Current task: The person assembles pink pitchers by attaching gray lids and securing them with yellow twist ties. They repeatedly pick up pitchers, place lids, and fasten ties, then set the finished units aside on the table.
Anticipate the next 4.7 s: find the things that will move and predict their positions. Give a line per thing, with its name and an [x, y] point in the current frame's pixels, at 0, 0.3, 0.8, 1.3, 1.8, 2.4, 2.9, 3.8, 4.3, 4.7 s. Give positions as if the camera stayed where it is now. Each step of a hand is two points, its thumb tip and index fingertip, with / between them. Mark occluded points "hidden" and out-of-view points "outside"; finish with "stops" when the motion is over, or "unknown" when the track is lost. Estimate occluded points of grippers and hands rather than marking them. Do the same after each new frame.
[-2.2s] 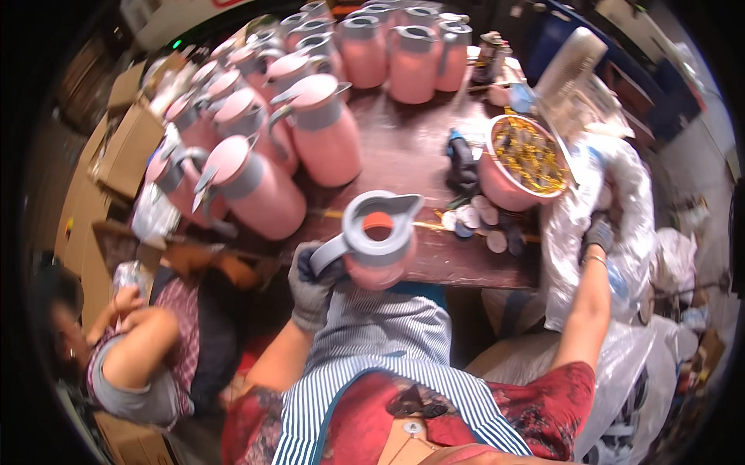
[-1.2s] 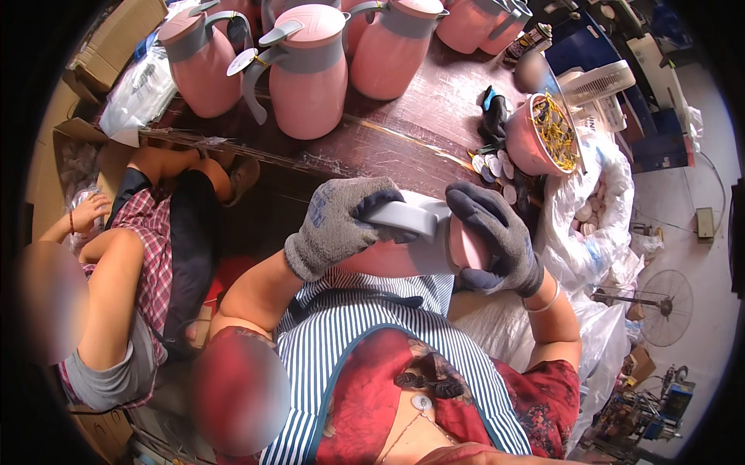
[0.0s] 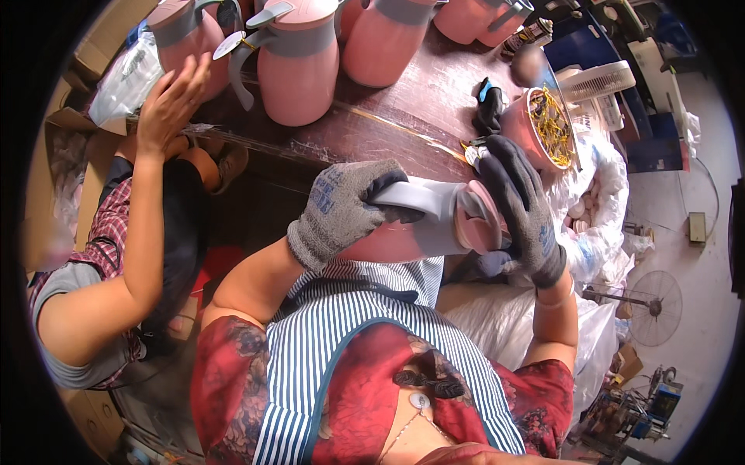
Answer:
pink pitcher with gray handle: [396, 228] [399, 236] [392, 251] [401, 259] [410, 267] [389, 233] [372, 210] [429, 254] [434, 232] [412, 248]
pink lid with gray lever: [480, 217] [472, 232] [457, 242] [464, 258] hidden hidden hidden hidden hidden hidden
gray round pitcher base: hidden hidden hidden hidden hidden hidden [441, 265] [499, 280] [504, 251] [500, 270]
left hand: [400, 213]/[401, 183] [402, 219]/[402, 190] [397, 253]/[395, 222] [404, 251]/[408, 224] [420, 257]/[414, 237] [366, 216]/[374, 162] [332, 171]/[337, 150] [371, 206]/[364, 166] [385, 199]/[369, 157] [376, 174]/[366, 150]
right hand: [470, 263]/[480, 162] [457, 263]/[460, 185] [462, 285]/[477, 209] [475, 281]/[489, 221] [451, 227]/[447, 216] [578, 372]/[577, 377] [429, 275]/[452, 249] [489, 323]/[512, 224] [528, 278]/[518, 207] [473, 318]/[517, 245]

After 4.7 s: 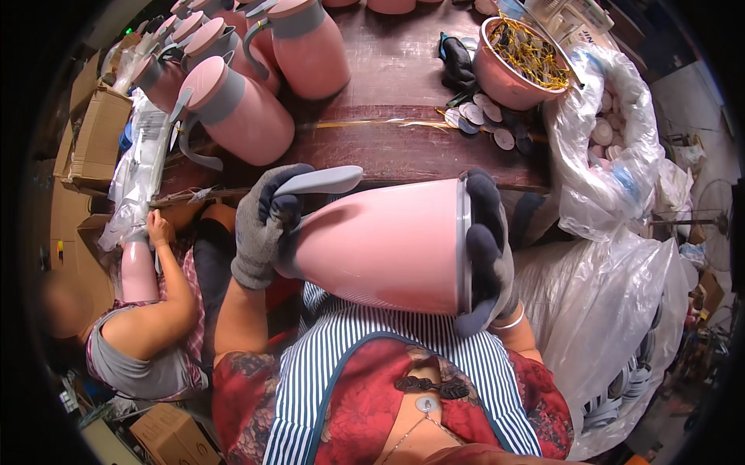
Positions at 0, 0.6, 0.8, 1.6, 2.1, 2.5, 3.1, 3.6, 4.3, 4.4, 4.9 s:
pink pitcher with gray handle: [375, 246] [391, 247] [387, 239] [387, 228] [394, 260] [402, 258] [405, 255] [404, 250] [426, 243] [426, 244] [418, 242]
pink lid with gray lever: hidden [305, 232] [311, 233] [341, 237] [368, 274] [378, 277] [387, 269] [386, 260] [421, 234] [424, 231] [407, 236]
gray round pitcher base: [464, 246] [456, 238] [449, 218] hidden hidden hidden hidden hidden hidden hidden hidden
round white tag with gold string: hidden hidden hidden [414, 225] [421, 219] [427, 214] [435, 208] [427, 202] [435, 209] [435, 206] [449, 200]
left hand: [294, 194]/[299, 170] [358, 262]/[371, 220] [345, 235]/[342, 185] [387, 217]/[395, 180] [398, 239]/[412, 202] [402, 232]/[406, 204] [417, 241]/[421, 210] [395, 218]/[401, 205] [422, 233]/[444, 191] [440, 241]/[462, 192] [419, 248]/[451, 211]
right hand: [452, 310]/[474, 208] [460, 192]/[418, 192] [466, 155]/[472, 140] [435, 229]/[431, 207] [417, 228]/[421, 201] [414, 224]/[419, 194] [428, 213]/[437, 187] [429, 251]/[436, 204] [455, 237]/[495, 192] [452, 228]/[502, 171] [456, 240]/[458, 214]

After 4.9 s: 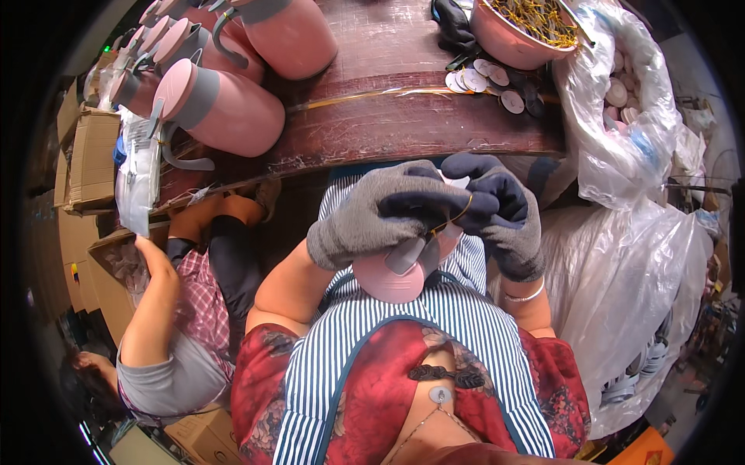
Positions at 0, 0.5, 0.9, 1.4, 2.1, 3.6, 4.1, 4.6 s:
pink pitcher with gray handle: [419, 242] [413, 234] [373, 191] [244, 79] [238, 123] [247, 80] stops
pink lid with gray lever: [389, 276] [389, 268] [320, 173] [234, 50] [210, 132] [180, 86] stops
round white tag with gold string: [454, 183] [395, 207] hidden hidden hidden [201, 139] stops
pink pitcher with gray handle: hidden hidden outside outside outside [367, 81] [384, 85] [392, 86]
blue and dark gray cloth: [453, 26] [453, 26] [453, 26] [453, 26] [453, 26] [381, 136] [395, 148] [372, 156]
left hand: [425, 238]/[458, 194] [392, 211]/[399, 180] [275, 201]/[267, 169] [304, 169]/[280, 137] [231, 178]/[205, 169] [343, 181]/[325, 128] [295, 86]/[282, 43] [344, 60]/[354, 34]
right hand: [465, 227]/[467, 196] [445, 196]/[431, 162] [451, 165]/[448, 127] [323, 81]/[329, 61] outside [358, 185]/[338, 167] [370, 191]/[367, 173] [350, 198]/[334, 178]

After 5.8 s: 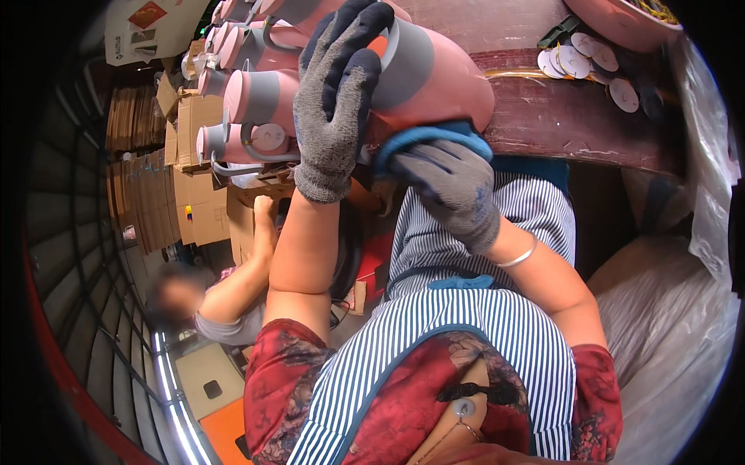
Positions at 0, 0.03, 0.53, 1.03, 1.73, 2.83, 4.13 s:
pink pitcher with gray handle: [428, 79] [428, 78] [426, 82] [423, 82] [437, 79] [406, 77] [376, 93]
blue and dark gray cloth: [435, 142] [426, 136] [443, 144] [445, 141] [445, 143] outside outside
round white tag with gold string: hidden hidden hidden hidden hidden [592, 61] [418, 148]
left hand: [366, 54]/[375, 14] [365, 53]/[374, 14] [372, 57]/[382, 16] [371, 62]/[382, 20] [357, 60]/[372, 19] [411, 169]/[404, 138] [324, 141]/[346, 130]
right hand: [408, 181]/[392, 157] [399, 180]/[382, 155] [410, 181]/[395, 156] [409, 175]/[393, 145] [413, 195]/[400, 178] [607, 57]/[607, 47] [459, 158]/[445, 118]

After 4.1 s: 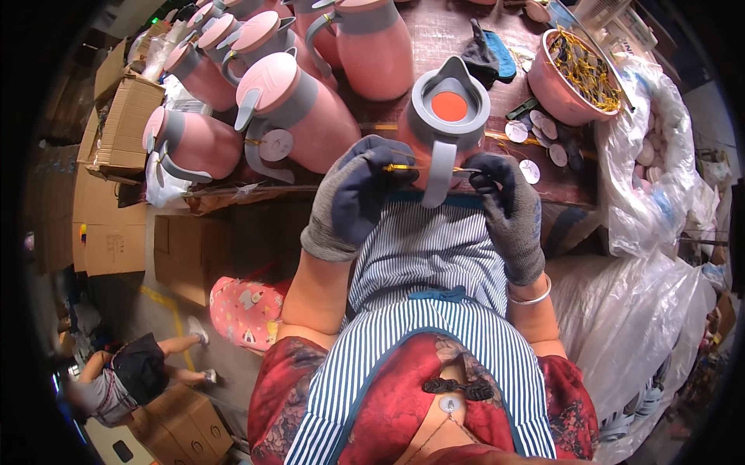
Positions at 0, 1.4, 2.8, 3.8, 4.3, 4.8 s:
pink pitcher with gray handle: [445, 126] [457, 180] [433, 172] [408, 140] [413, 139] [403, 179]
round white tag with gold string: [461, 176] [474, 176] [406, 162] hidden hidden hidden
left hand: [372, 152]/[398, 147] [441, 195]/[457, 128] [384, 132]/[355, 106] [352, 167]/[322, 126] [337, 141]/[331, 115] [309, 194]/[315, 201]
right hand: [477, 188]/[479, 157] [490, 180]/[496, 144] [436, 244]/[485, 169] [659, 364]/[670, 357] [491, 272]/[512, 249] [492, 253]/[505, 233]

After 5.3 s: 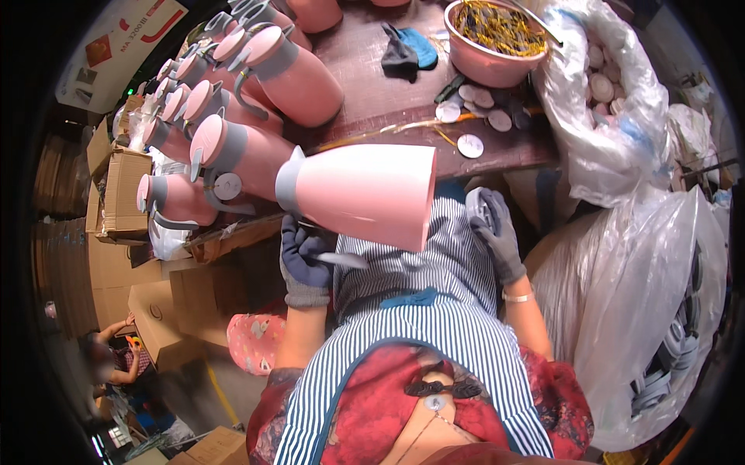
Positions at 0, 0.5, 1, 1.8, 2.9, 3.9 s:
pink pitcher with gray handle: [361, 194] [384, 190] [359, 183] [339, 123] [354, 199] [340, 243]
round white tag with gold string: hidden hidden hidden hidden [366, 200] [352, 229]
gray round pitcher base: [480, 210] [477, 192] [460, 202] hidden hidden hidden
pink lid with gray lever: hidden hidden hidden hidden [408, 158] [376, 226]
left hand: [286, 220]/[287, 225] [307, 234]/[311, 217] [268, 216]/[250, 192] [341, 161]/[306, 132] [366, 227]/[344, 188] [343, 259]/[333, 216]
right hand: [470, 226]/[484, 190] [466, 260]/[476, 162] [484, 193]/[427, 178] [581, 94]/[583, 83] [440, 177]/[388, 106] [400, 269]/[336, 189]

